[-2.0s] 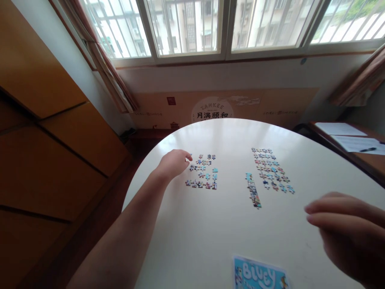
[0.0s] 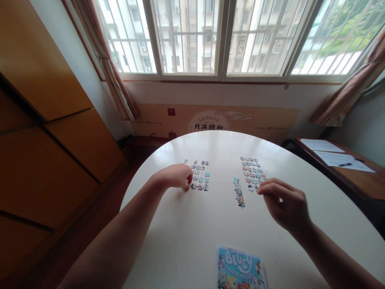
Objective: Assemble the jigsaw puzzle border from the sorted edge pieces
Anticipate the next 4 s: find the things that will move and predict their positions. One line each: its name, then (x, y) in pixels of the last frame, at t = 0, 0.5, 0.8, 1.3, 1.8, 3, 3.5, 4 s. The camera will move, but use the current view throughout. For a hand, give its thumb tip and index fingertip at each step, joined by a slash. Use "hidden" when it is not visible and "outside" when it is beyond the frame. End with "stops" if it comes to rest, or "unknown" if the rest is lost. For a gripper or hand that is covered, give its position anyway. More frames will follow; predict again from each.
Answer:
small multicolored jigsaw edge piece: hidden hidden (202, 186) (231, 207) (239, 204) (240, 200) stops
left hand: (185, 190)/(189, 187) (185, 189)/(188, 186) (199, 187)/(199, 186) (228, 207)/(234, 207) (234, 204)/(236, 200) (231, 200)/(239, 197) (236, 200)/(240, 201) (235, 201)/(239, 202)
right hand: (265, 191)/(261, 198) (262, 191)/(257, 197) (257, 193)/(248, 195) (245, 202)/(239, 202) (248, 192)/(243, 192) (245, 202)/(243, 203) stops

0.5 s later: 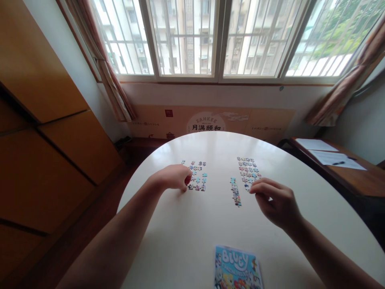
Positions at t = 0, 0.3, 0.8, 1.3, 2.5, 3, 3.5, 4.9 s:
small multicolored jigsaw edge piece: hidden (199, 187) (228, 206) (235, 204) (236, 200) (237, 200) (237, 200) (240, 199)
left hand: (182, 191)/(185, 187) (196, 188)/(196, 187) (225, 207)/(230, 207) (231, 204)/(233, 200) (228, 200)/(236, 197) (232, 200)/(237, 201) (232, 201)/(236, 201) (227, 195)/(236, 196)
right hand: (257, 190)/(252, 197) (253, 193)/(244, 195) (242, 202)/(236, 201) (245, 192)/(240, 192) (242, 201)/(240, 203) (242, 202)/(239, 203) (241, 201)/(240, 203) (244, 201)/(241, 201)

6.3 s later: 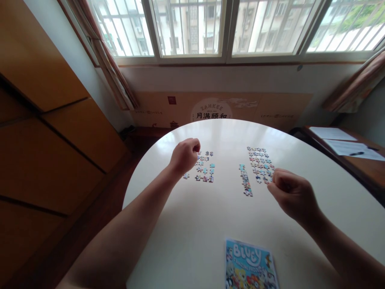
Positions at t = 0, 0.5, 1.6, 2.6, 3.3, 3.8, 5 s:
small bluish jigsaw edge piece: (190, 162) (190, 162) (190, 162) (190, 162) (190, 162) (190, 162) (243, 181)
left hand: (191, 154)/(197, 157) (194, 165)/(191, 170) (183, 143)/(190, 137) (180, 151)/(185, 147) (185, 155)/(188, 154) (186, 164)/(191, 163) (243, 184)/(238, 178)
right hand: (269, 185)/(291, 194) (268, 182)/(289, 193) (266, 183)/(286, 193) (266, 183)/(287, 194) (267, 183)/(287, 194) (266, 182)/(286, 194) (252, 186)/(245, 183)

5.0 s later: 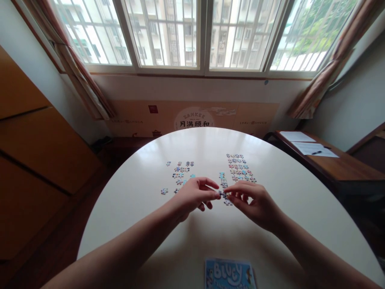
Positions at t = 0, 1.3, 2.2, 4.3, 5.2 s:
small bluish jigsaw edge piece: (221, 193) (164, 183) (164, 185) (170, 182) (170, 182)
left hand: (222, 197)/(218, 190) (161, 183)/(166, 181) (162, 184)/(165, 184) (167, 151)/(167, 162) (180, 186)/(181, 186)
right hand: (231, 197)/(224, 194) (231, 199)/(225, 200) (231, 200)/(224, 201) (264, 179)/(252, 190) (258, 188)/(251, 197)

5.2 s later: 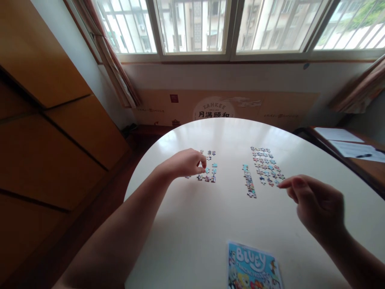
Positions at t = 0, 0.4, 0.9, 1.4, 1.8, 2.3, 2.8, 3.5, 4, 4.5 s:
small reddish jigsaw edge piece: (207, 179) (207, 178) (206, 180) (246, 187) (261, 196) (260, 198) (260, 198) (254, 197) stops
left hand: (203, 171)/(203, 171) (206, 180)/(208, 179) (205, 181)/(206, 180) (247, 190)/(246, 185) (257, 195)/(254, 190) (255, 199)/(251, 192) (246, 196)/(249, 193) (238, 194)/(252, 196) stops
right hand: (293, 181)/(281, 190) (294, 181)/(282, 189) (294, 180)/(282, 190) (286, 176)/(278, 187) (268, 197)/(267, 195) (270, 204)/(265, 201) (264, 204)/(259, 204) (258, 202)/(254, 201) (258, 199)/(254, 201) (260, 199)/(252, 192)

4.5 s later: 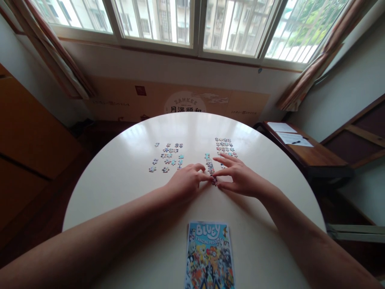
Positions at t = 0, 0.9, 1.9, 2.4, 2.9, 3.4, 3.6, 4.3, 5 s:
left hand: (200, 181)/(214, 182) (200, 181)/(212, 181) (208, 182)/(216, 184) (206, 180)/(213, 181) (145, 136)/(150, 137) (146, 140)/(153, 143) (149, 142)/(156, 145) (146, 139)/(152, 144) (150, 139)/(157, 141)
right hand: (219, 184)/(213, 179) (221, 178)/(218, 176) (222, 180)/(221, 179) (224, 176)/(222, 175) (229, 165)/(236, 176) (232, 168)/(251, 177) (232, 168)/(251, 178) (231, 168)/(249, 178) (229, 169)/(248, 178)

